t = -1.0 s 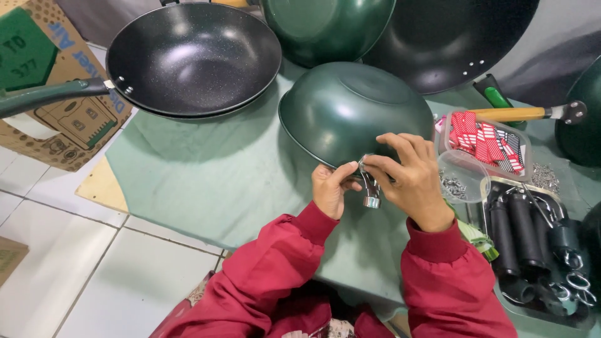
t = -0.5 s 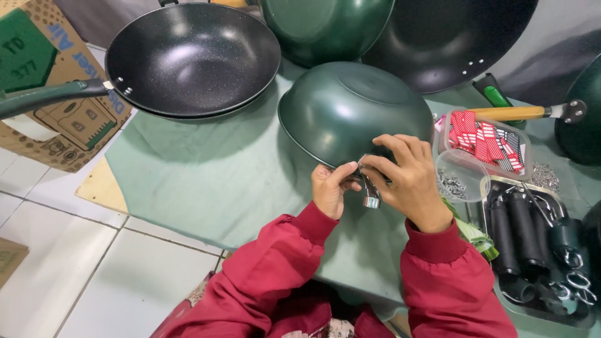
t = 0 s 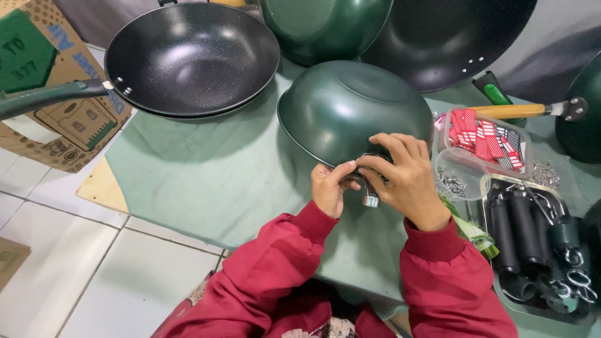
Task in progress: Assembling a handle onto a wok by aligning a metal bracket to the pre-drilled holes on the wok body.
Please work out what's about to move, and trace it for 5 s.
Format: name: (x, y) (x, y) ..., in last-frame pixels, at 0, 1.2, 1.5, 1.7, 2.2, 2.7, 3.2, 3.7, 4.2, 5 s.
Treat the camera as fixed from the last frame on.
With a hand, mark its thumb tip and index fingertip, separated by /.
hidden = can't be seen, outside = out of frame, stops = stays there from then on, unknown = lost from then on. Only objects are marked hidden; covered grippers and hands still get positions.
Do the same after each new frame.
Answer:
green wok with black interior and metal handle bracket: (354, 115) (354, 116) (354, 117) (355, 117) (353, 121) (352, 128) (354, 124) (357, 139) (415, 133) (354, 135)
left hand: (355, 164)/(352, 162) (356, 165)/(353, 163) (356, 165)/(354, 162) (355, 165)/(354, 163) (354, 162)/(352, 161) (348, 164)/(345, 165) (345, 159)/(338, 160) (306, 189)/(297, 146) (307, 146)/(335, 114) (276, 128)/(282, 98)
right hand: (361, 163)/(362, 160) (362, 162)/(364, 161) (361, 163)/(364, 161) (360, 164)/(366, 162) (359, 168)/(365, 166) (358, 177)/(362, 175) (395, 182)/(401, 182) (407, 186)/(412, 186) (468, 162)/(479, 155) (429, 165)/(463, 143)

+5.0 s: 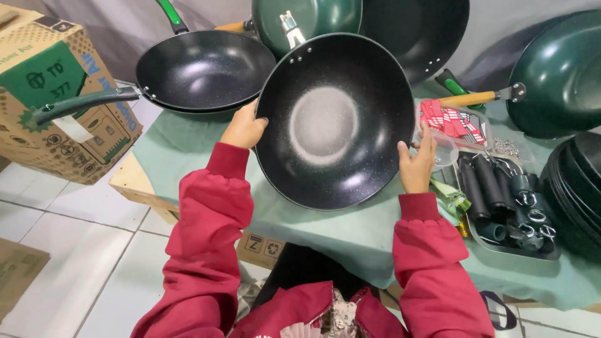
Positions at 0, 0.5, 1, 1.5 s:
green wok with black interior and metal handle bracket: (334, 122) (346, 151) (347, 160) (344, 145)
left hand: (268, 120)/(272, 96) (289, 126)/(288, 117) (290, 130)/(288, 122) (290, 169)/(284, 137)
right hand: (401, 144)/(424, 121) (414, 158)/(420, 149) (417, 165)/(422, 155) (438, 169)/(436, 156)

